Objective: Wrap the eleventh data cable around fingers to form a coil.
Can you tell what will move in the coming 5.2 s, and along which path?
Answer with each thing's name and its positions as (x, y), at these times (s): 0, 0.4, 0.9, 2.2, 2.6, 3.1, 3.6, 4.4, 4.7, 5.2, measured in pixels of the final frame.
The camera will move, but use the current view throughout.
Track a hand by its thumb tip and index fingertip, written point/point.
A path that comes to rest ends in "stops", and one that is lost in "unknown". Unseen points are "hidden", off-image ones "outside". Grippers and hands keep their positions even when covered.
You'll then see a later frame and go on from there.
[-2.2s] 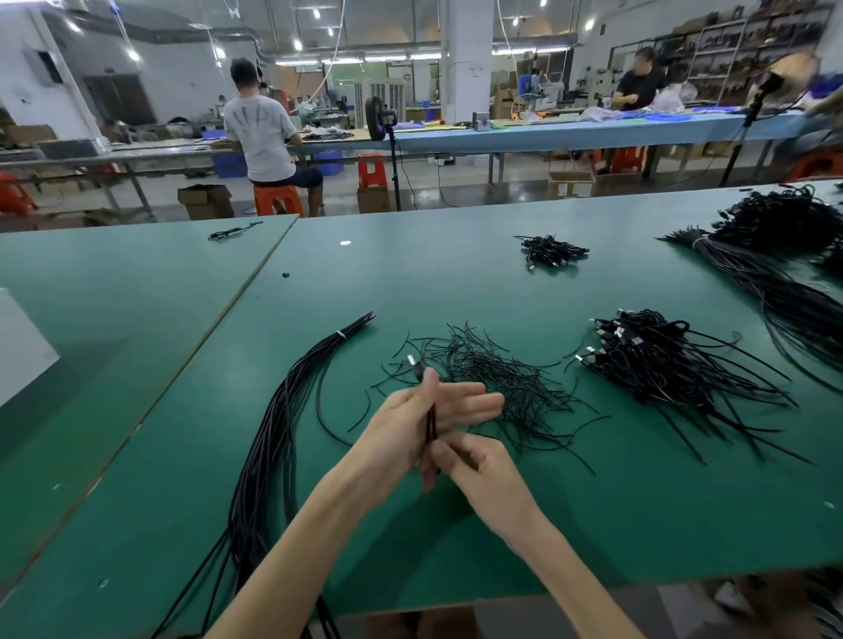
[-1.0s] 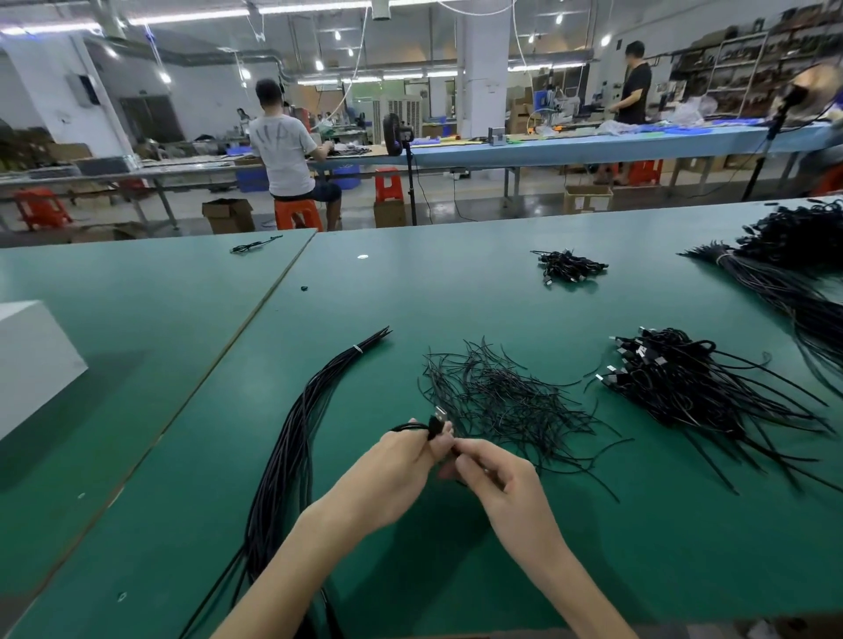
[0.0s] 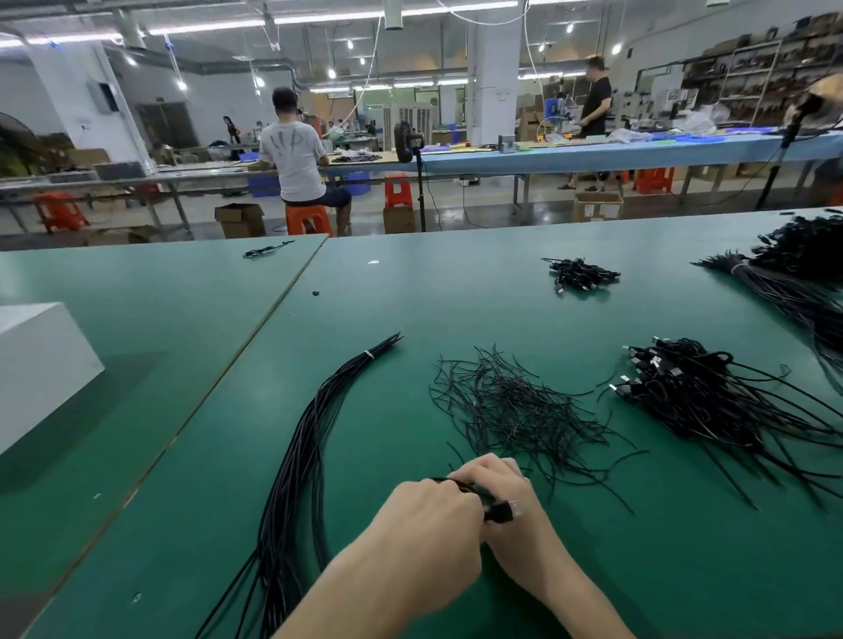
black USB data cable: (479, 498) (460, 471) (466, 436) (469, 455) (469, 460) (470, 457) (461, 452) (467, 454) (470, 446) (478, 459)
left hand: (470, 514)/(458, 523) (439, 482)/(456, 465) (481, 442)/(470, 406) (490, 417)/(514, 458) (493, 422)/(506, 460) (495, 426)/(522, 464) (485, 458)/(496, 471) (493, 460)/(502, 463) (487, 452)/(500, 450) (482, 470)/(474, 467)
right hand: (462, 508)/(444, 497) (484, 487)/(460, 463) (490, 464)/(473, 445) (477, 468)/(472, 433) (464, 486)/(464, 435) (463, 480)/(463, 443) (461, 483)/(454, 449) (471, 484)/(465, 430) (472, 473)/(474, 435) (474, 473)/(479, 426)

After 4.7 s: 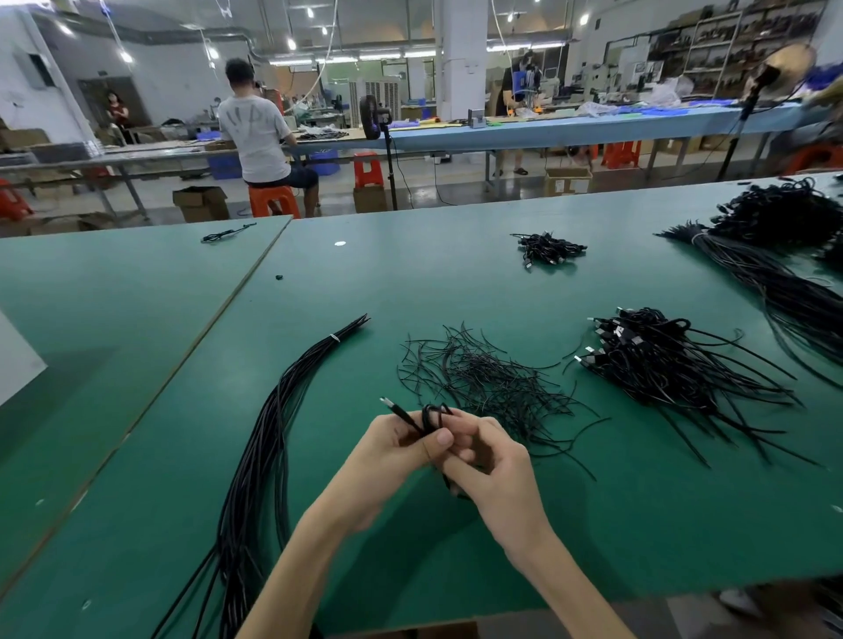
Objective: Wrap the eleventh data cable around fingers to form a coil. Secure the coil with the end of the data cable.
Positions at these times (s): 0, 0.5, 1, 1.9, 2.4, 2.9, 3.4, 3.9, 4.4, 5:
black USB data cable: (433, 426) (443, 438) (441, 445) (437, 450) (423, 445) (419, 447) (419, 452) (414, 451) (425, 442) (490, 399)
left hand: (450, 430)/(464, 428) (447, 448)/(439, 446) (447, 440)/(448, 447) (431, 435)/(435, 438) (412, 433)/(427, 442) (409, 442)/(430, 435) (406, 441)/(419, 448) (410, 435)/(418, 452) (424, 441)/(427, 443) (445, 409)/(439, 403)
right hand: (437, 452)/(437, 414) (440, 452)/(444, 405) (428, 460)/(426, 416) (440, 459)/(427, 411) (441, 466)/(432, 412) (432, 461)/(433, 411) (428, 465)/(418, 424) (419, 461)/(418, 459) (452, 453)/(446, 471) (496, 405)/(479, 435)

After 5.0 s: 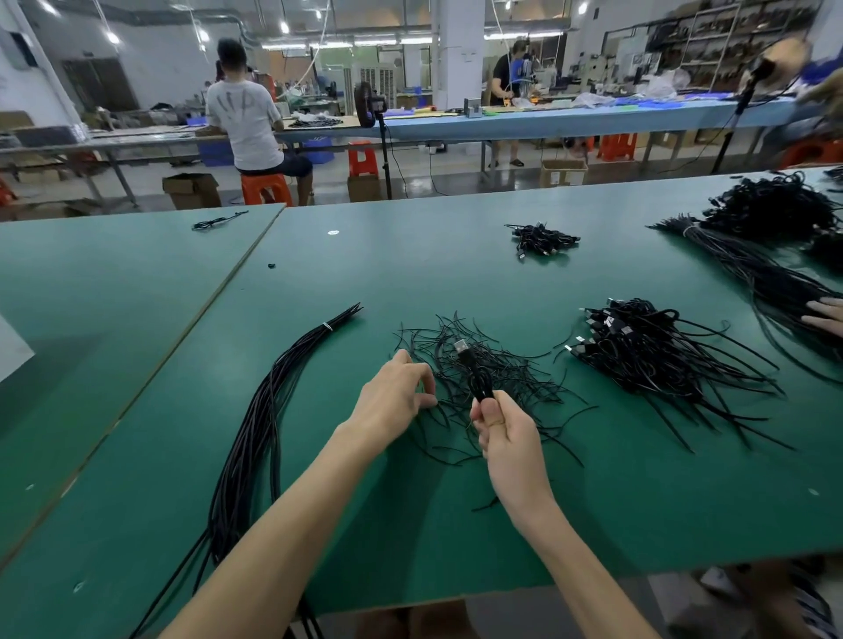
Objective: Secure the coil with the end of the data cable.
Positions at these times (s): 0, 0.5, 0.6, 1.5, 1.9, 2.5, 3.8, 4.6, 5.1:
black USB data cable: (481, 386) (483, 387) (483, 387) (467, 394) (453, 402) (450, 403) (445, 412) (445, 414) (452, 413)
thin black twist tie: hidden hidden (413, 404) (482, 402) (471, 411) (468, 410) (453, 429) (457, 432) (464, 428)
left hand: (436, 396)/(431, 390) (404, 393)/(408, 397) (393, 391)/(407, 392) (476, 408)/(467, 389) (463, 416)/(474, 377) (456, 415)/(469, 392) (450, 430)/(462, 403) (465, 430)/(462, 402) (471, 431)/(468, 404)
right hand: (486, 392)/(470, 421) (487, 393)/(472, 422) (488, 393)/(472, 422) (483, 418)/(468, 435) (471, 427)/(435, 414) (459, 422)/(428, 412) (456, 409)/(430, 412) (459, 405)/(436, 422) (465, 400)/(466, 417)

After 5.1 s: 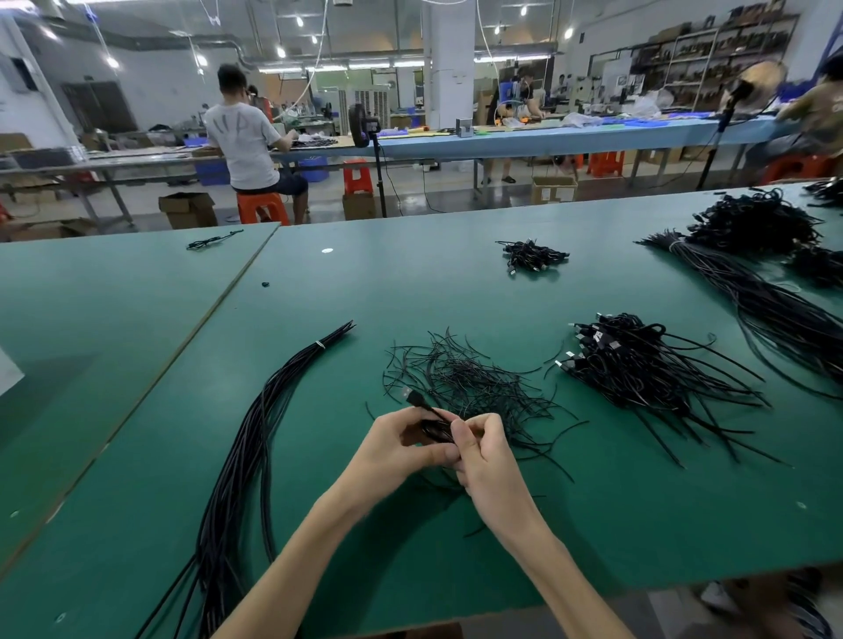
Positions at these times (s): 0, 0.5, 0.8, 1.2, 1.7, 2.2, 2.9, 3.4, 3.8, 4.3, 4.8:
thin black twist tie: (454, 445) (458, 444) (452, 445) (451, 442) (445, 449) (449, 446) (451, 440) (447, 436) (443, 433) (448, 436) (451, 439)
left hand: (462, 448)/(458, 422) (457, 448)/(452, 442) (431, 442)/(453, 438) (440, 433)/(452, 441) (443, 449)/(442, 458) (444, 444)/(452, 453) (446, 442)/(452, 454) (445, 440)/(453, 438) (446, 437)/(450, 438) (441, 440)/(451, 446) (448, 441)/(443, 453)
right hand: (455, 418)/(457, 435) (466, 416)/(464, 434) (461, 414)/(456, 436) (460, 423)/(468, 443) (451, 427)/(460, 449) (459, 421)/(463, 447) (464, 418)/(468, 442) (452, 420)/(456, 442) (447, 426)/(458, 442) (450, 433)/(445, 423) (455, 436)/(451, 440)

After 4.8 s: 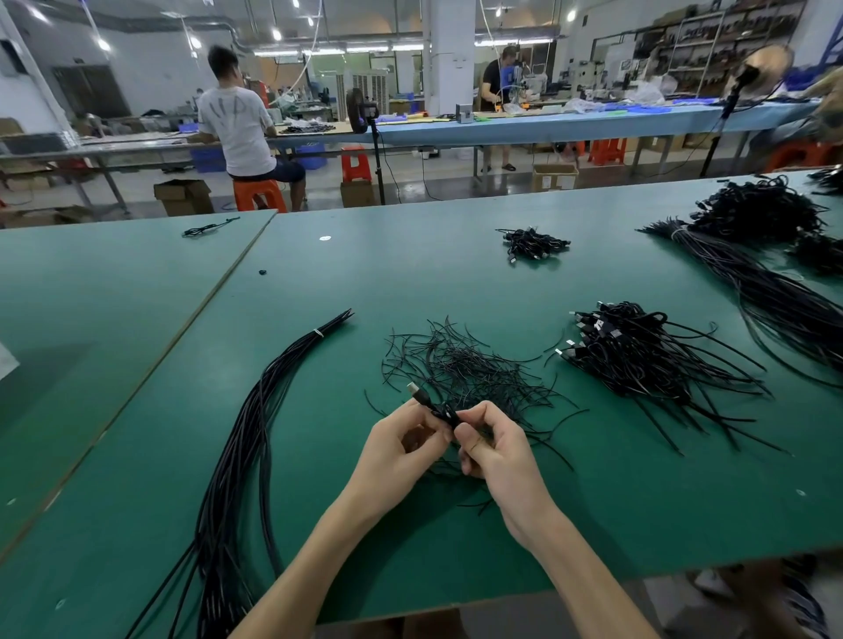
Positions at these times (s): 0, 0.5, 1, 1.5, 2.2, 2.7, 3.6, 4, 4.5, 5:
black USB data cable: (448, 418) (444, 430) (437, 444) (443, 431) (462, 421) (466, 420) (466, 424) (466, 424) (469, 423) (459, 430)
thin black twist tie: (450, 427) (448, 438) (438, 448) (442, 441) (460, 422) (463, 424) (459, 424) (460, 426) (463, 428) (455, 437)
left hand: (447, 429)/(442, 441) (445, 434)/(436, 442) (439, 443)/(430, 451) (440, 441)/(434, 447) (451, 420)/(446, 424) (458, 426)/(452, 422) (453, 429)/(443, 437) (452, 433)/(450, 424) (459, 431)/(451, 430) (457, 446)/(450, 452)
right hand: (455, 424)/(451, 428) (455, 436)/(452, 434) (440, 442)/(439, 437) (446, 434)/(443, 429) (465, 417)/(451, 420) (472, 412)/(454, 426) (465, 420)/(467, 422) (468, 420)/(472, 425) (468, 415)/(467, 423) (461, 427)/(456, 428)

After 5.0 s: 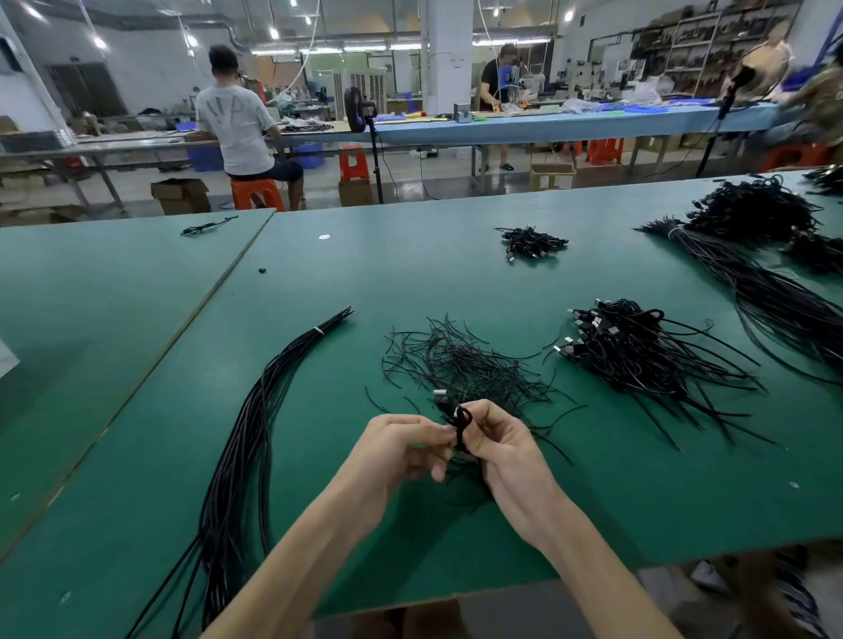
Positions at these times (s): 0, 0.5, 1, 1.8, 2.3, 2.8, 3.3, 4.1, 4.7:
left hand: (458, 440)/(451, 446) (455, 426)/(440, 427) (461, 427)/(452, 422) (454, 432)/(450, 460) (458, 434)/(450, 425) (461, 420)/(446, 434) (452, 410)/(439, 440) (452, 430)/(447, 424) (451, 420)/(444, 437)

